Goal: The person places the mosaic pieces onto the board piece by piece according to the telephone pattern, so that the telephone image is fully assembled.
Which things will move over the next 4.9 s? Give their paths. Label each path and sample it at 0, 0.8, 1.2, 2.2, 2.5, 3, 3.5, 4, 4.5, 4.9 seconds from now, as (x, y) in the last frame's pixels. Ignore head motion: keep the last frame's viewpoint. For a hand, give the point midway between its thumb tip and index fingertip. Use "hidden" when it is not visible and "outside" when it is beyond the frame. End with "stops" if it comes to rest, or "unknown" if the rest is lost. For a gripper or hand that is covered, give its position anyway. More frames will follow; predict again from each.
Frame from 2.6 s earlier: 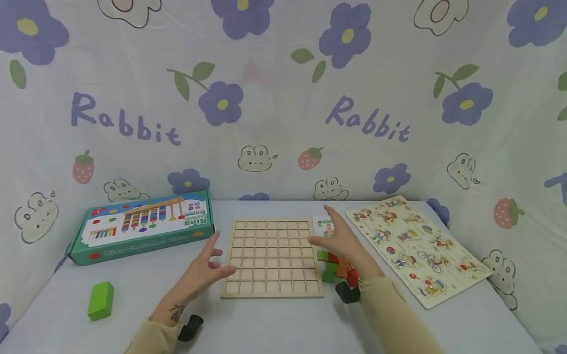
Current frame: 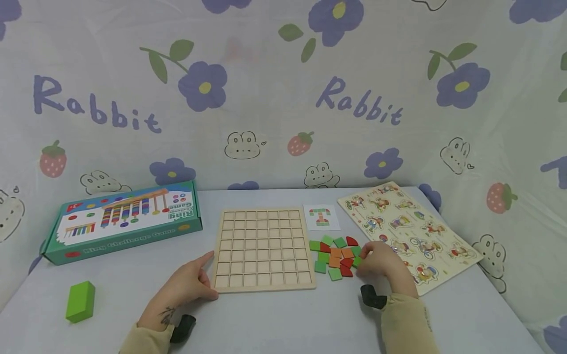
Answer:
light green square tile: (357, 262) (295, 224) (290, 227) (285, 232) stops
red quarter-circle tile: (352, 241) (352, 241) (352, 241) (352, 241) (352, 241) (352, 241) (352, 241) (349, 240) (341, 227) (308, 213)
right hand: (357, 257) (300, 218) (294, 221) (290, 225) (290, 225) (320, 213) (347, 224) (349, 236) (340, 223) (311, 209)

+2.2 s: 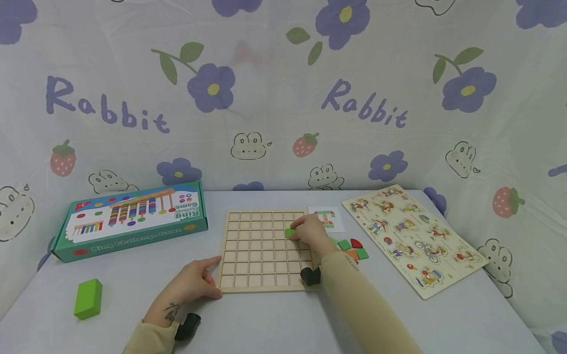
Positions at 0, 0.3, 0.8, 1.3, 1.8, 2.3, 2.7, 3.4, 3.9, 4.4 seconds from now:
red quarter-circle tile: (356, 243) (356, 243) (356, 243) (356, 243) (354, 242) (345, 228) (313, 214) (289, 218) (288, 223) (287, 223)
right hand: (294, 226) (295, 226) (325, 214) (351, 226) (353, 238) (344, 225) (316, 211) (295, 213) (294, 218) (294, 220)

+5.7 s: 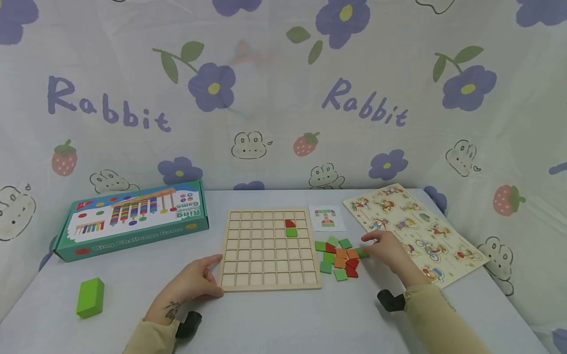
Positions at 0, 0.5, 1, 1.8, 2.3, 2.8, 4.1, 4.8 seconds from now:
green square tile: (361, 252) (362, 251) (358, 246) (283, 207) (280, 218) (278, 223) stops
right hand: (359, 239) (360, 246) (358, 241) (288, 203) (284, 210) (284, 216) (345, 230) (346, 238)

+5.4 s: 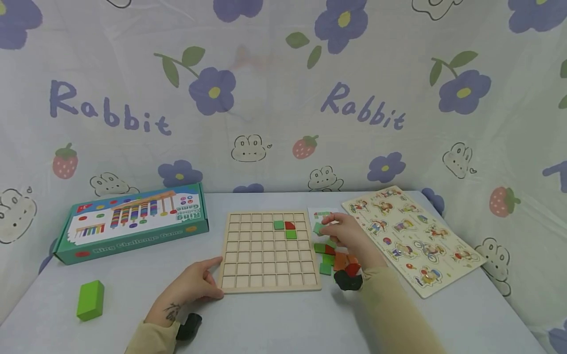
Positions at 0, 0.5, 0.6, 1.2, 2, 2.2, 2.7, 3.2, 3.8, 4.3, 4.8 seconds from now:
green square tile: (319, 228) (278, 217) (275, 217) (270, 226) stops
light green square tile: (331, 243) (331, 243) (331, 243) (331, 243) (331, 243) (331, 243) (331, 243) (331, 243) (332, 242) (332, 241) (322, 227)
right hand: (322, 222) (287, 211) (284, 212) (276, 216) (285, 220) (283, 215) (319, 211) (334, 229) (334, 233) (332, 234) (323, 222)

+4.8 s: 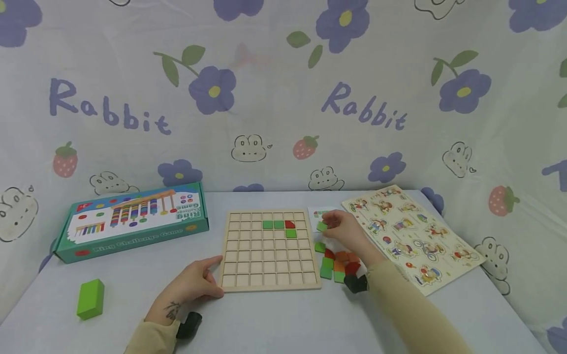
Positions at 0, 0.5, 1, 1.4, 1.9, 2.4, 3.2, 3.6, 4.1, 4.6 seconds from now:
light green square tile: (322, 226) (266, 212) (256, 223) stops
red quarter-circle tile: (353, 266) (353, 266) (353, 266) (353, 266) (353, 266) (353, 266) (352, 267) (353, 259) (284, 219) (249, 217)
right hand: (323, 221) (274, 207) (263, 216) (263, 217) (287, 206) (347, 237) (354, 257) (350, 250) (290, 211) (257, 210)

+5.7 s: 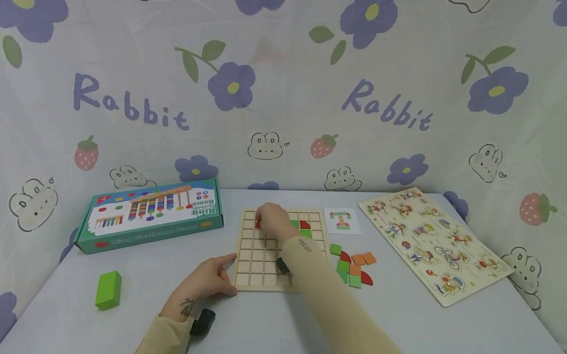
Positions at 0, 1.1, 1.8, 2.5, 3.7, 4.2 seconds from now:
light green square tile: (336, 250) (336, 250) (336, 250) (335, 249) (264, 226) (258, 231)
right hand: (268, 218) (344, 237) (350, 251) (336, 243) (270, 222) (268, 227)

